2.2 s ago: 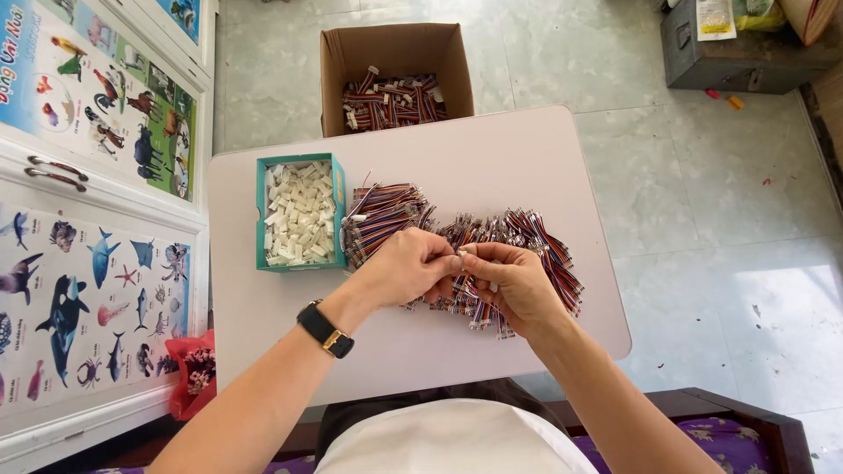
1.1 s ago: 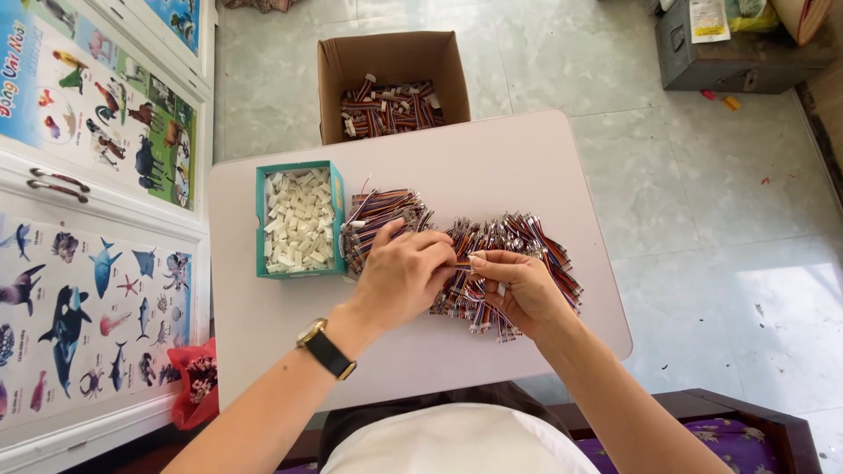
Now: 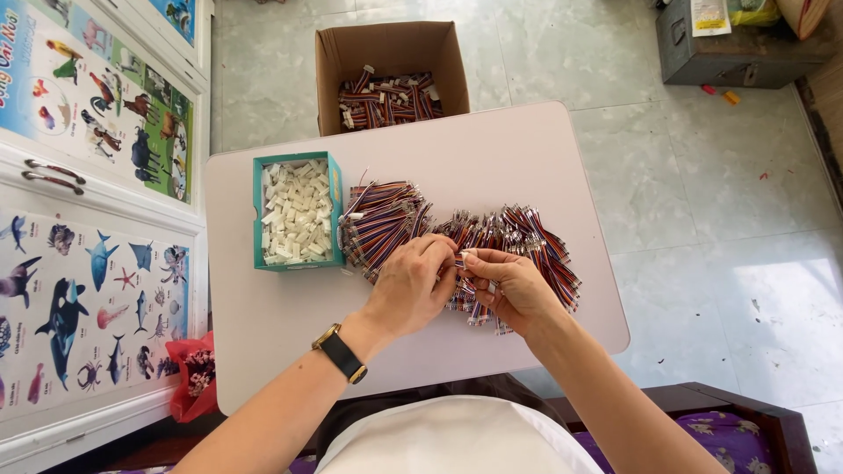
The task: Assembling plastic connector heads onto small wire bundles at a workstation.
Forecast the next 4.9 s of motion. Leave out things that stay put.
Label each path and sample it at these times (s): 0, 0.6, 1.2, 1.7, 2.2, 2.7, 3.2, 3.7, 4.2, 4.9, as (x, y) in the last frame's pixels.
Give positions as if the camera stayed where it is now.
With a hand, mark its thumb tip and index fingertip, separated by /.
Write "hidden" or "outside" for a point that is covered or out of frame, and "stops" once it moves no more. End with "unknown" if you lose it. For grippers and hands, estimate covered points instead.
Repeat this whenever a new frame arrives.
multicolored wire bundle: (457, 259) (443, 262) (372, 289) (314, 311) stops
multicolored wire bundle: hidden hidden (500, 302) (495, 291) (484, 261) (460, 275) (458, 308) (435, 296) (432, 302) (418, 298)
white plastic connector: (465, 259) (459, 258) hidden hidden (363, 305) (363, 305) (363, 305) hidden hidden hidden
white plastic connector: hidden hidden hidden hidden hidden hidden hidden (480, 259) (476, 265) (474, 280)
left hand: (450, 267)/(449, 271) (447, 267)/(445, 268) (364, 299)/(355, 296) (461, 307)/(465, 308) (486, 263)/(491, 265) (473, 254)/(483, 258) (483, 276)/(489, 287) (459, 276)/(467, 277) (463, 286)/(469, 289) (456, 294)/(458, 296)
right hand: (470, 257)/(465, 255) (463, 260)/(463, 252) (554, 293)/(561, 300) (518, 303)/(524, 306) (493, 280)/(482, 289) (491, 295)/(478, 298) (483, 245)/(473, 247) (489, 274)/(479, 255) (482, 281)/(470, 268) (487, 281)/(476, 269)

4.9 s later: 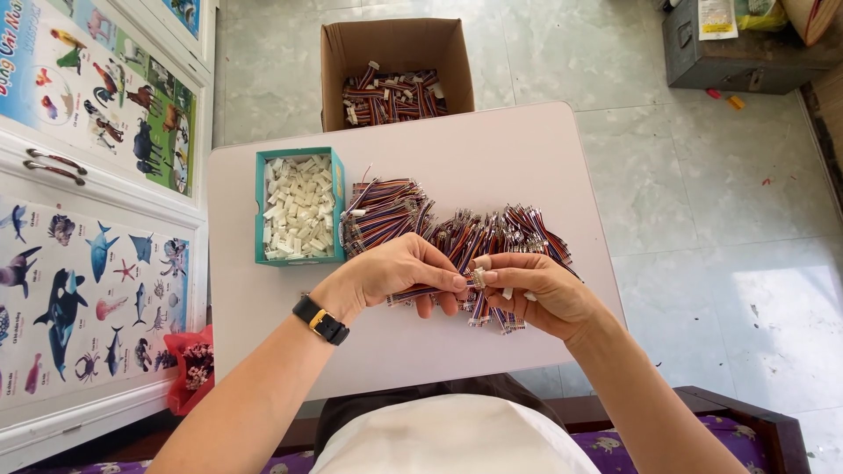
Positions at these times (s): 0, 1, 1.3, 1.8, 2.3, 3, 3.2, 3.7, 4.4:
multicolored wire bundle: (424, 290) (428, 287) (429, 287) (433, 290) (430, 288) (446, 264) (450, 267) (452, 272) (340, 278)
white plastic connector: (479, 274) (481, 271) (481, 272) (477, 275) (478, 273) (471, 266) (468, 269) (462, 272) hidden
left hand: (463, 287)/(464, 289) (462, 283)/(466, 287) (463, 286)/(468, 287) (463, 288)/(462, 291) (461, 285)/(459, 291) (461, 276)/(455, 296) (452, 278)/(447, 301) (448, 282)/(444, 301) (428, 276)/(429, 277)
right hand: (493, 275)/(482, 263) (492, 273)/(484, 262) (492, 273)/(483, 262) (486, 277)/(481, 267) (486, 275)/(481, 264) (473, 273)/(474, 264) (470, 280)/(469, 269) (464, 278)/(463, 268) (522, 322)/(531, 327)

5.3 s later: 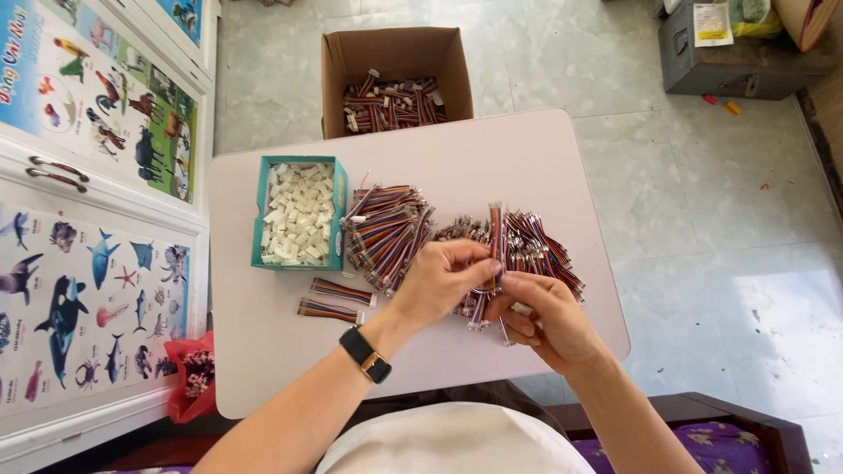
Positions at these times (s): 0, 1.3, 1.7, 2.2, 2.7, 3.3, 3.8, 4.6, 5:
multicolored wire bundle: (497, 244) (436, 300) (433, 309) (435, 318) (418, 309) (419, 310) (444, 290) (455, 283) (449, 283)
white plastic connector: hidden (487, 263) (476, 276) (470, 279) (475, 289) (471, 286) (465, 291) (475, 279) (470, 284)
left hand: (495, 267)/(503, 268) (467, 282)/(472, 291) (470, 288)/(474, 299) (475, 306)/(479, 317) (459, 298)/(464, 304) (460, 307)/(462, 308) (455, 301)/(452, 315) (458, 292)/(463, 304) (453, 294)/(452, 310)
right hand: (511, 279)/(494, 282) (500, 268)/(485, 259) (484, 283)/(473, 276) (486, 283)/(470, 278) (491, 287)/(476, 275) (484, 286)/(477, 276) (465, 298)/(464, 286) (479, 286)/(477, 275) (468, 292)/(468, 280)

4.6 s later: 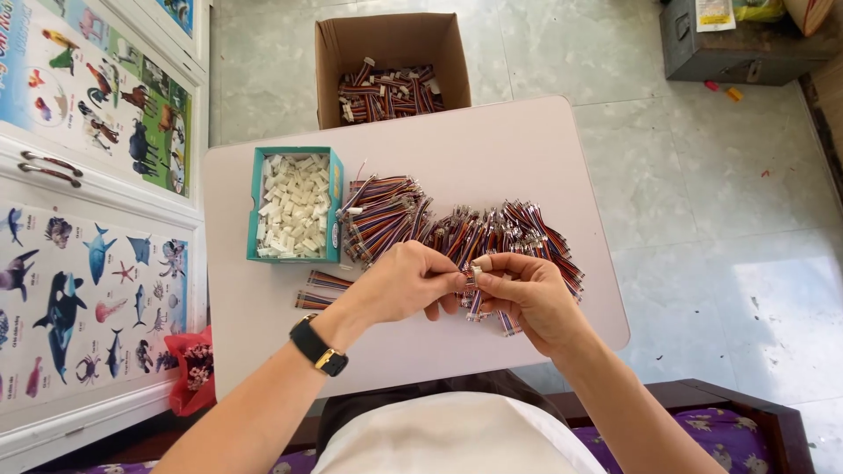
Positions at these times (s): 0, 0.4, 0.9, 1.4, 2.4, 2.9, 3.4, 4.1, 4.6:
multicolored wire bundle: (457, 274) (452, 274) (359, 282) (315, 281) stops
multicolored wire bundle: (506, 320) (506, 320) (506, 320) (494, 312) (472, 252) (466, 303) (438, 288) (435, 290) (426, 295)
white plastic connector: (477, 270) (472, 275) (378, 279) (371, 276) (356, 271) stops
white plastic connector: hidden hidden hidden hidden hidden hidden (498, 262) (482, 258) (484, 269)
left hand: (460, 283)/(464, 296) (454, 286)/(454, 302) (366, 281)/(356, 296) (411, 287)/(407, 290) (486, 250)/(494, 249) (498, 276)/(503, 282) (477, 263)/(480, 274) (473, 270)/(477, 281) (470, 284)/(473, 290)
right hand: (480, 277)/(478, 266) (470, 283)/(469, 271) (513, 293)/(522, 306) (500, 327)/(515, 341) (480, 296)/(469, 294) (494, 246)/(482, 248) (497, 271)/(485, 242) (485, 276)/(471, 257) (499, 267)/(485, 256)

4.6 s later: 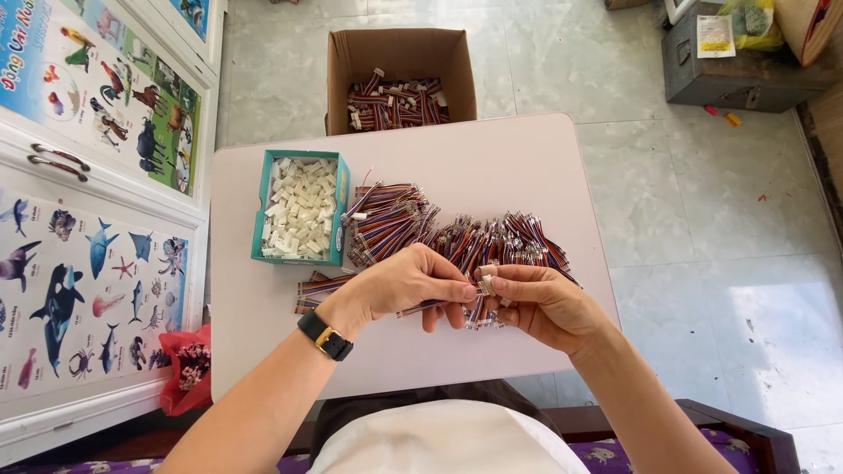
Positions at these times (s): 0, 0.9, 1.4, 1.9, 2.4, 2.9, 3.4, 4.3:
multicolored wire bundle: (432, 303) (431, 299) (459, 283) (462, 285) (455, 284) (468, 281) (463, 278) (340, 277)
white plastic connector: (486, 282) (482, 281) (474, 283) (476, 283) (475, 284) (478, 278) (472, 276) (371, 288)
left hand: (472, 295)/(475, 302) (467, 296)/(468, 298) (469, 295)/(463, 305) (459, 291)/(461, 311) (457, 294)/(457, 312) (462, 280)/(464, 274) (454, 281)/(455, 279) (478, 285)/(476, 283)
right hand: (501, 281)/(487, 269) (496, 281)/(484, 269) (483, 283)/(480, 275) (484, 286)/(480, 276) (477, 290)/(475, 282) (483, 283)/(479, 275) (479, 278)/(476, 272) (493, 293)/(498, 295)

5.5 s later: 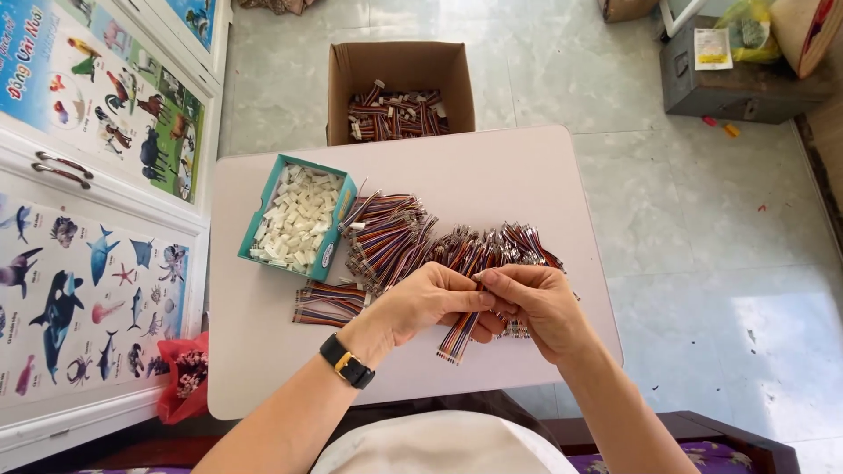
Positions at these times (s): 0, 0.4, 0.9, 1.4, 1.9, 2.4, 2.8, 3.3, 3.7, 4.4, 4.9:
multicolored wire bundle: (461, 330) (442, 313) (448, 325) (434, 319) (434, 318) (459, 305) (462, 300) (474, 293) (477, 293) (447, 293) (374, 311)
white plastic connector: hidden (497, 294) (488, 295) (492, 305) (490, 307) (486, 307) (478, 304) (484, 290) (486, 291) (467, 298) (397, 306)
left hand: (492, 302)/(494, 308) (475, 285)/(480, 293) (480, 307)/(487, 312) (476, 315)/(476, 322) (476, 315)/(479, 322) (479, 320)/(480, 324) (467, 309)/(468, 327) (474, 288)/(467, 314) (482, 299)/(478, 314) (456, 305)/(448, 320) (385, 314)/(378, 342)
right hand: (490, 275)/(481, 282) (505, 298)/(489, 261) (499, 283)/(487, 282) (505, 301)/(493, 292) (505, 303)/(493, 294) (497, 305)/(489, 299) (481, 307)/(479, 298) (490, 294)/(487, 287) (490, 293)/(487, 286) (469, 301)/(468, 294) (466, 287)/(462, 282)

